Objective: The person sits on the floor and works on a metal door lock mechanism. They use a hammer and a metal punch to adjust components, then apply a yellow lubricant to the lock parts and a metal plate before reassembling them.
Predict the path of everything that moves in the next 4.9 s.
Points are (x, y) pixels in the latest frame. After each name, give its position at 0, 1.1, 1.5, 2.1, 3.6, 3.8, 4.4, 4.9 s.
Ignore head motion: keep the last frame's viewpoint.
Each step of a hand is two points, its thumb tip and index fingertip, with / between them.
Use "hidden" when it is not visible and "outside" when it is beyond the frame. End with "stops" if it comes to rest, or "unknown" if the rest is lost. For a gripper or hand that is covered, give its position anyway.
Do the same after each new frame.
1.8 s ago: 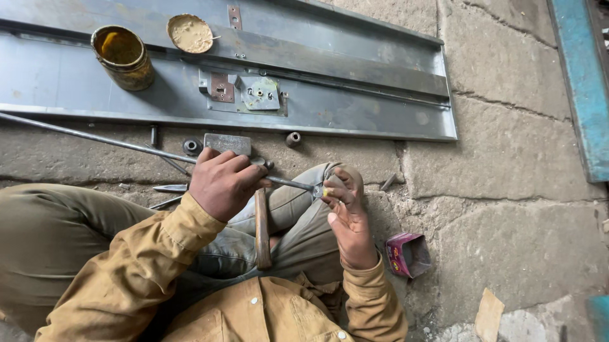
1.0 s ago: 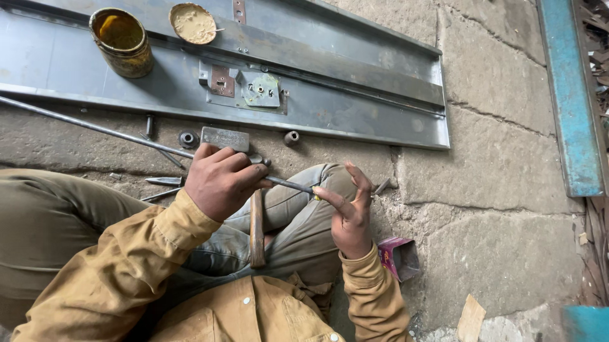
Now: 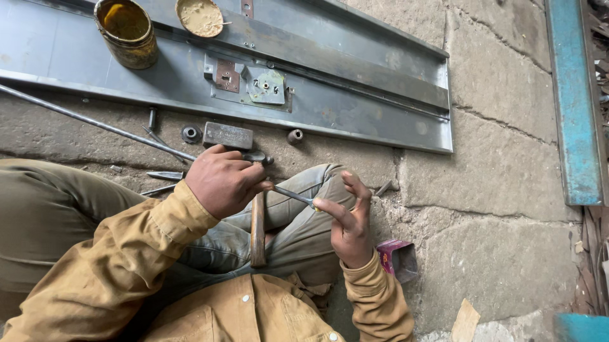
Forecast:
long steel rod with flattened end: (147, 143) outside outside (116, 240) (188, 220) (202, 224) (201, 229) (192, 232)
left hand: (270, 187)/(253, 181) outside outside (219, 209)/(217, 179) (211, 218)/(209, 208) (218, 223)/(217, 212) (222, 224)/(221, 226) (216, 223)/(219, 218)
right hand: (343, 211)/(318, 203) (308, 202)/(317, 168) (211, 185)/(264, 155) (251, 191)/(290, 154) (346, 187)/(350, 181) (347, 186)/(358, 184) (340, 190)/(338, 181) (349, 190)/(348, 173)

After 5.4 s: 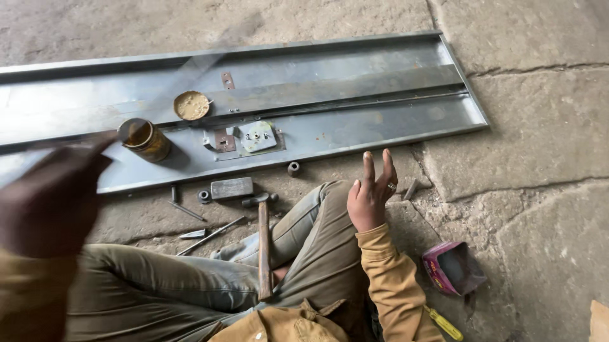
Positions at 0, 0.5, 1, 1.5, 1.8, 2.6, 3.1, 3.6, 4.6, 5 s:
long steel rod with flattened end: (100, 147) outside (7, 187) (67, 174) stops
shorter steel rod with flattened end: (366, 104) (366, 104) (366, 104) (366, 104) (366, 104) (365, 94) (329, 100) (312, 166) (332, 178) (329, 176)
left hand: (151, 168)/(152, 144) outside outside (17, 178)/(16, 176) (21, 164)/(20, 161) unknown
right hand: (359, 179)/(369, 153) (224, 169)/(213, 127) (238, 163)/(221, 135) (189, 164)/(167, 143) (175, 167)/(146, 146) (306, 109)/(296, 81) (271, 119)/(262, 93) (255, 266)/(270, 212) (251, 305)/(237, 276) (255, 312)/(233, 300)

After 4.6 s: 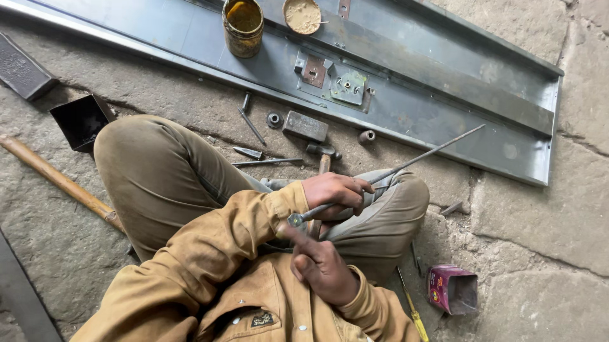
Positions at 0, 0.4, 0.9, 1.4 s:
shorter steel rod with flattened end: (388, 173) (386, 170) (388, 161) (388, 160)
left hand: (350, 215)/(354, 213) (348, 212)/(361, 208) (360, 195)/(369, 182) (359, 187)/(367, 175)
right hand: (299, 261)/(282, 226) (301, 269)/(267, 244) (288, 257)/(284, 211) (295, 252)/(276, 213)

